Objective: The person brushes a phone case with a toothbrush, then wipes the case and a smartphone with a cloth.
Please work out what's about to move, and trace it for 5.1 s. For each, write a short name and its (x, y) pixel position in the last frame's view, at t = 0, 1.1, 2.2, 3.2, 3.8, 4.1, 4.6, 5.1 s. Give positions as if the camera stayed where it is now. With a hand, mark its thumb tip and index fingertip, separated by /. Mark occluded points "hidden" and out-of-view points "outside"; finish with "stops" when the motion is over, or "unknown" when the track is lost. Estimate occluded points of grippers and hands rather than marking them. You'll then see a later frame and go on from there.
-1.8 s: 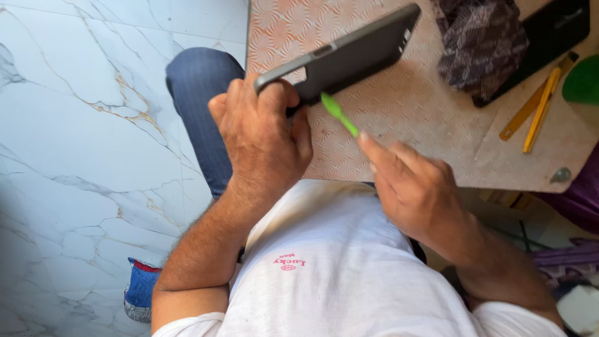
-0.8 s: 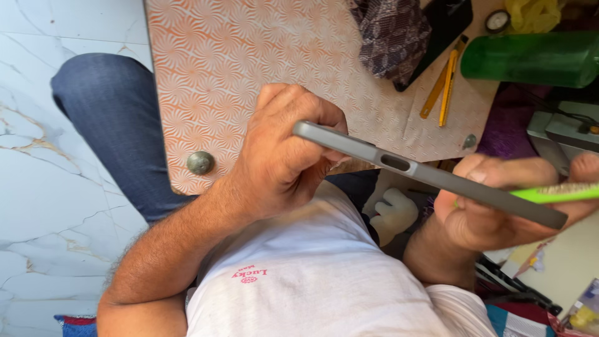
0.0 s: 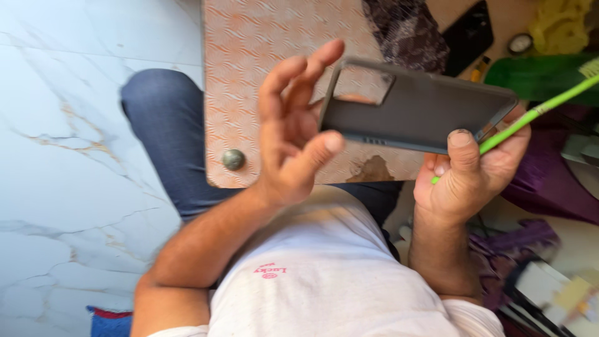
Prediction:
dark grey phone case with mountain print: (416, 108) (342, 107) (323, 126) (315, 148) (318, 142) (318, 144) (318, 139) (298, 156)
green toothbrush: (519, 122) (332, 147) (332, 133) (376, 100) (352, 135) (362, 138) (335, 129) (364, 130)
left hand: (333, 143)/(316, 71) (287, 90)/(302, 57) (267, 99)/(322, 57) (278, 85)/(320, 61) (277, 96)/(306, 56) (278, 91)/(317, 60) (273, 91)/(317, 60) (298, 88)/(344, 112)
right hand: (456, 134)/(499, 105) (332, 159)/(327, 129) (336, 146)/(333, 119) (380, 107)/(378, 92) (360, 158)/(353, 128) (369, 166)/(366, 137) (342, 161)/(341, 132) (389, 126)/(376, 119)

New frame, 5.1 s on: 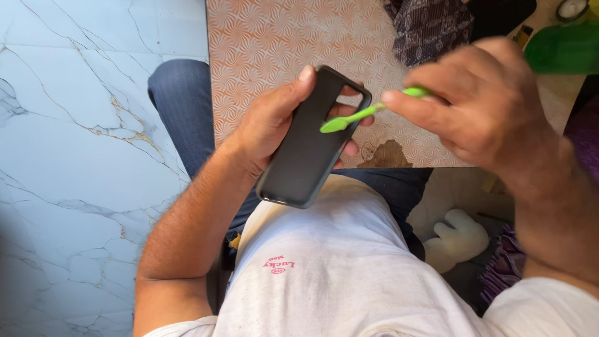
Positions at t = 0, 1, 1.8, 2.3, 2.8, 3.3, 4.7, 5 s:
green toothbrush: (379, 107) (391, 76) (371, 112) (360, 135) (376, 126) (364, 139) (367, 132) (377, 116)
left hand: (304, 67)/(360, 90) (315, 81)/(358, 117) (313, 76)/(359, 96) (295, 71)/(344, 71) (304, 74)/(349, 77) (300, 71)/(346, 70) (301, 69)/(345, 65) (304, 75)/(345, 72)
right hand: (408, 101)/(391, 94) (410, 72)/(396, 73) (406, 110)/(375, 107) (381, 148)/(367, 133) (384, 144)/(379, 134) (377, 152)/(371, 141) (381, 146)/(373, 138) (387, 129)/(383, 113)

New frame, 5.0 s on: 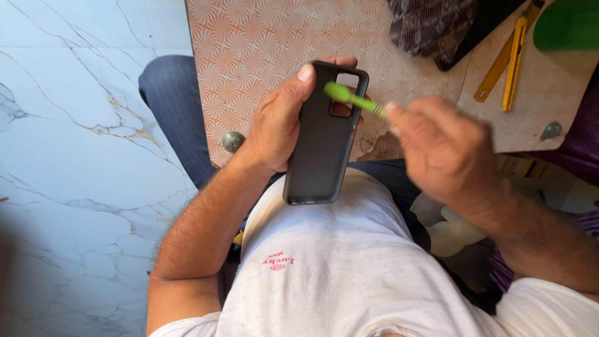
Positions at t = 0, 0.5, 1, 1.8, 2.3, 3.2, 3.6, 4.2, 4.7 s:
dark grey phone case with mountain print: (324, 134) (324, 135) (324, 137) (320, 140) (328, 130) (331, 130) (333, 128) (338, 126) (328, 126)
green toothbrush: (382, 110) (382, 107) (383, 96) (405, 111) (368, 108) (363, 122) (366, 99) (366, 99) (363, 134)
left hand: (303, 71)/(348, 63) (302, 68)/(347, 60) (300, 73)/(343, 63) (313, 83)/(350, 60) (304, 95)/(322, 51) (299, 86)/(318, 52) (306, 83)/(324, 52) (313, 85)/(328, 52) (296, 85)/(317, 45)
right hand: (394, 123)/(389, 107) (388, 131)/(384, 113) (409, 113)/(398, 98) (429, 127)/(416, 104) (375, 148)/(375, 110) (373, 148)/(360, 118) (379, 135)/(368, 107) (378, 140)/(365, 110) (376, 161)/(366, 132)

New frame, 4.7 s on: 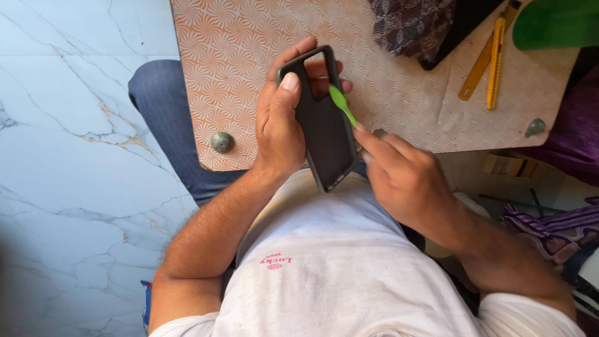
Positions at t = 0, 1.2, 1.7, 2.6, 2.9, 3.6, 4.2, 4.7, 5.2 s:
dark grey phone case with mountain print: (323, 120) (327, 130) (325, 133) (302, 89) (310, 95) (346, 99) (345, 89) (303, 67) (289, 49)
green toothbrush: (357, 127) (363, 101) (362, 86) (333, 155) (356, 141) (361, 125) (379, 125) (382, 105) (366, 101)
left hand: (290, 80)/(310, 43) (283, 79)/(318, 46) (268, 70)/(336, 56) (239, 84)/(323, 59) (260, 101)/(328, 58) (306, 138)/(366, 75) (300, 131)/(364, 79) (246, 69)/(325, 35) (263, 43)/(309, 5)
right hand: (371, 153)/(360, 124) (372, 126)/(358, 98) (390, 99)/(366, 84) (354, 172)/(340, 154) (378, 150)/(361, 137) (390, 124)/(358, 120) (422, 115)/(376, 114) (407, 111)/(382, 99) (372, 122)/(368, 93)

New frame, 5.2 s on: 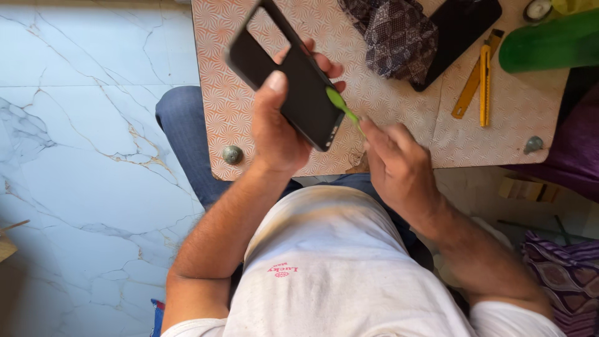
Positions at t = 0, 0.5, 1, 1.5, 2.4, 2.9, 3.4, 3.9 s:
dark grey phone case with mountain print: (290, 80) (292, 90) (295, 91) (311, 94) (318, 93) (331, 85) (325, 88) (317, 93)
green toothbrush: (360, 124) (351, 117) (382, 132) (368, 139) (373, 94) (370, 96) (371, 99) (418, 86)
left hand: (268, 75)/(306, 46) (275, 78)/(307, 62) (268, 67)/(305, 54) (325, 83)/(339, 76) (319, 90)/(334, 100) (327, 96)/(341, 104) (322, 91)/(340, 96) (305, 99)/(334, 80)
right hand: (367, 142)/(361, 116) (363, 140)/(356, 113) (392, 154)/(395, 135) (397, 135)/(377, 133) (363, 121)/(385, 124) (364, 115)/(379, 114) (383, 100)/(401, 94) (416, 99)/(404, 97)

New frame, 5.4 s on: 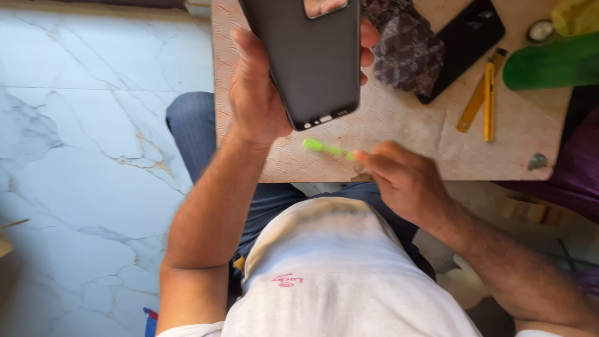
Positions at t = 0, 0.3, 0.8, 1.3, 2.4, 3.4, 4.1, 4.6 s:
dark grey phone case with mountain print: (307, 47) (331, 55) (353, 77) (343, 73) (328, 59) (301, 50) (323, 69) (323, 64)
green toothbrush: (351, 155) (362, 143) (369, 138) (381, 127) (356, 134) (364, 142) (410, 67) (380, 148)
left hand: (239, 51)/(343, 23) (275, 69)/(356, 31) (304, 77)/(377, 53) (289, 59)/(364, 47) (279, 65)/(347, 35) (261, 29)/(313, 6) (309, 66)/(333, 32) (261, 45)/(334, 30)
right hand: (364, 171)/(353, 158) (384, 145)/(378, 141) (405, 140)/(382, 131) (404, 130)/(390, 127) (375, 143)/(355, 134) (387, 148)/(379, 131) (363, 112)/(365, 83) (388, 150)/(383, 137)

